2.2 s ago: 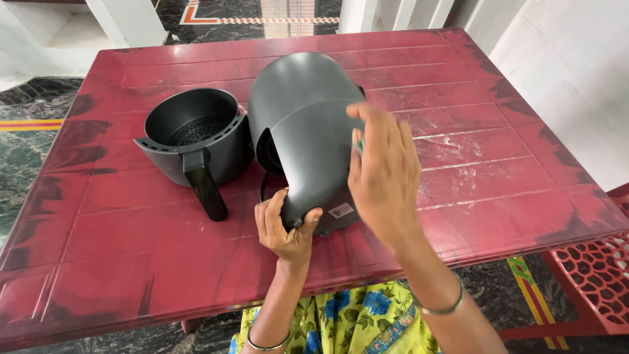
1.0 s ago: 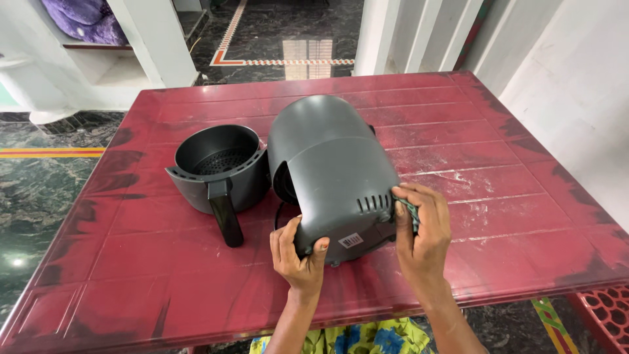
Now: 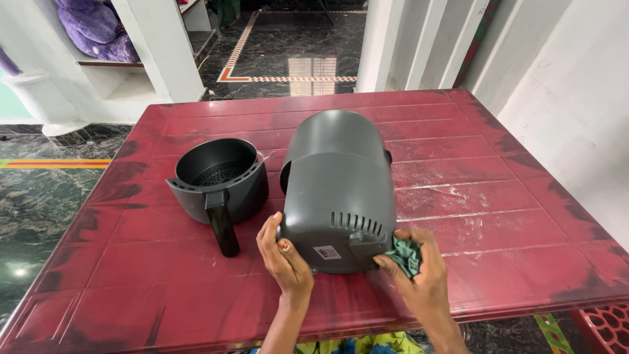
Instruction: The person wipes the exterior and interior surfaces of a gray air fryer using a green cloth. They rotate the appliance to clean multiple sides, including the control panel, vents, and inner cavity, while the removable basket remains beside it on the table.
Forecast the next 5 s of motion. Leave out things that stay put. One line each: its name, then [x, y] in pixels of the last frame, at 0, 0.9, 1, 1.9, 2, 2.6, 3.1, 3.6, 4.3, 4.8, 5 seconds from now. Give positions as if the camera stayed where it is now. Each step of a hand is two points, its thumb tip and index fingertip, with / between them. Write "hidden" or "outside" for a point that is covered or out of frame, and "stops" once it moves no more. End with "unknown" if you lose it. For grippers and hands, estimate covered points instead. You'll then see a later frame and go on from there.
green cloth: [405, 255] [375, 283] [377, 286] [375, 265] [392, 258] [382, 263] [379, 258] [362, 259] [338, 253] [338, 247] [369, 207]
left hand: [284, 239]/[276, 215] [327, 249]/[314, 233] [327, 248]/[316, 234] [322, 240]/[323, 238] [324, 242]/[323, 239] [326, 243]/[324, 237] [327, 245]/[324, 238] [325, 243]/[323, 237] [322, 244]/[318, 231] [328, 248]/[313, 230] [331, 256]/[318, 236]
right hand: [378, 259]/[401, 236] [354, 284]/[365, 264] [357, 282]/[365, 264] [370, 252]/[369, 245] [381, 250]/[384, 242] [365, 249]/[365, 238] [356, 245]/[357, 235] [355, 251]/[347, 238] [340, 246]/[328, 234] [336, 259]/[327, 239] [383, 205]/[373, 192]

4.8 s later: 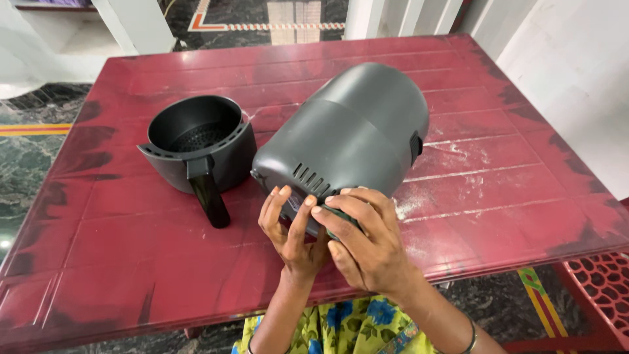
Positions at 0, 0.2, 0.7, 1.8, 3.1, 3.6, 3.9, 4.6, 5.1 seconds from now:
gray air fryer body: [344, 147] [344, 151] [347, 148] [344, 152] [327, 160] stops
green cloth: [339, 216] [370, 170] [378, 176] [394, 103] [362, 175] [409, 207] [414, 194] [397, 209] [465, 185]
left hand: [326, 216]/[309, 197] [330, 224]/[315, 204] [325, 221]/[308, 203] [300, 192]/[266, 145] [324, 230]/[280, 210] [332, 228]/[287, 207] [339, 227]/[293, 208] stops
right hand: [338, 229]/[326, 207] [387, 167]/[376, 154] [312, 202]/[302, 183] [391, 95]/[386, 88] [371, 179]/[360, 158] [378, 213]/[366, 200] [381, 204]/[374, 191] [380, 209]/[384, 193] [378, 208]/[354, 184]

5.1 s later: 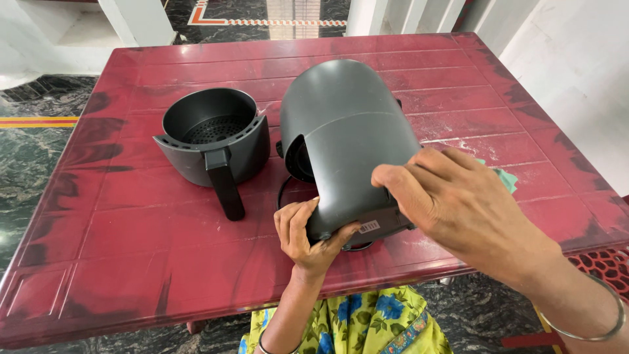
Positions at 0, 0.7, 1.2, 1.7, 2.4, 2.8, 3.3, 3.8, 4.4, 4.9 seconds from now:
green cloth: [502, 180] [407, 215] [418, 199] [502, 180] [502, 182] [446, 188] [371, 193] [402, 222] [433, 207] [426, 188]
right hand: [407, 203]/[387, 177] [407, 214]/[393, 194] [404, 200]/[401, 180] [396, 204]/[385, 187] [399, 199]/[386, 186] [419, 186]/[426, 177] [361, 213]/[364, 185] [365, 251]/[358, 240] [434, 207]/[441, 190] [432, 193]/[438, 177]

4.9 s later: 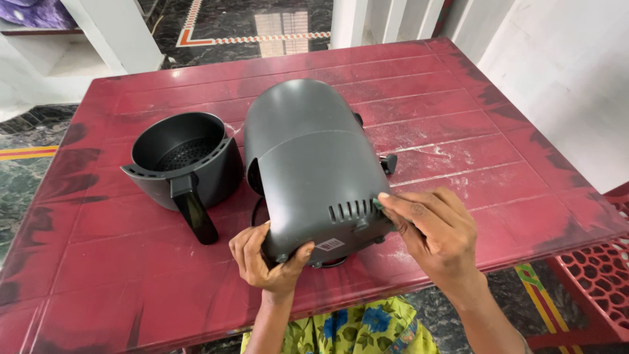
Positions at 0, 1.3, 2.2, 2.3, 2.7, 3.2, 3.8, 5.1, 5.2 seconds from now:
green cloth: [379, 205] [398, 230] [397, 232] [398, 228] [398, 226] [403, 239] [387, 224] [375, 218] [378, 226]
right hand: [388, 209]/[388, 194] [379, 207]/[385, 203] [380, 214]/[394, 206] [380, 208]/[396, 200] [380, 209]/[392, 195] [384, 221]/[400, 208] [372, 209]/[379, 194] [363, 204]/[364, 198] [367, 212]/[366, 210]

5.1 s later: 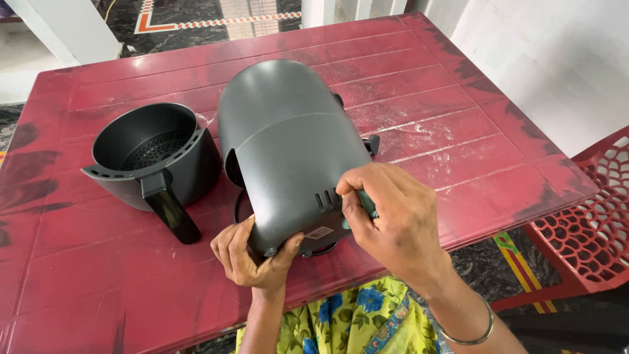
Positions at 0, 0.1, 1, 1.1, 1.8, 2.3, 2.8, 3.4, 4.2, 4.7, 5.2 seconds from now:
gray air fryer body: [293, 155] [293, 156] [293, 158] [293, 156] [295, 157] [296, 155] [293, 162] [309, 161] [301, 148] stops
green cloth: [362, 206] [365, 214] [352, 181] [331, 194] [325, 233] [367, 215] [374, 212] [321, 268] [315, 148] [356, 197] [347, 209]
left hand: [306, 233]/[254, 221] [305, 233]/[254, 221] [304, 235]/[253, 224] [305, 237]/[253, 225] [284, 241]/[251, 219] [281, 245]/[250, 220] [239, 247]/[230, 215] [210, 189]/[202, 162] [286, 170]/[250, 131] [289, 180]/[255, 136] [289, 183]/[255, 139]
right hand: [348, 191]/[349, 186] [352, 200]/[352, 198] [333, 161]/[345, 163] [307, 184]/[319, 180] [319, 251]/[311, 242] [378, 227]/[364, 221] [379, 238]/[366, 225] [329, 289]/[314, 275] [329, 167]/[321, 150] [358, 206]/[350, 198] [365, 222]/[346, 209]

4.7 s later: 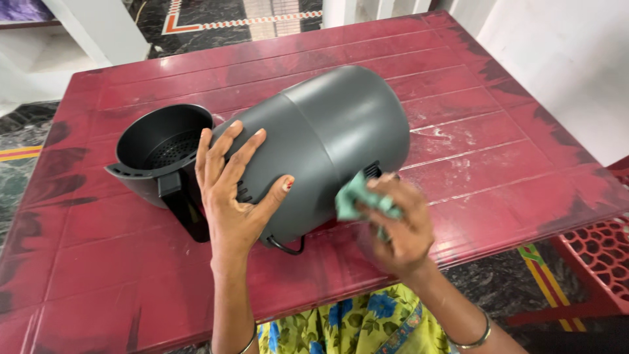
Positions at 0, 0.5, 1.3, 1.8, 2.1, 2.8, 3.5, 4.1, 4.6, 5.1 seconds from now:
gray air fryer body: [307, 153] [307, 155] [305, 156] [310, 140] [308, 138] [306, 155] [307, 162] [306, 160] [306, 168] [308, 158]
green cloth: [362, 201] [354, 212] [404, 162] [331, 169] [352, 191] [386, 145] [342, 88] [351, 81] [379, 142] [348, 120]
left hand: [293, 182]/[260, 137] [294, 185]/[261, 140] [268, 128]/[256, 121] [303, 100]/[276, 77] [301, 94]/[276, 74] [306, 140]/[277, 100] [301, 164]/[273, 121] [302, 163]/[271, 118] [258, 120]/[254, 112] [293, 108]/[285, 87]
right hand: [364, 209]/[356, 202] [372, 225]/[352, 212] [402, 181]/[407, 153] [347, 200]/[319, 175] [362, 197]/[338, 192] [390, 164]/[376, 144] [341, 102]/[346, 89] [349, 91]/[355, 81] [361, 164]/[378, 143] [341, 137]/[345, 117]

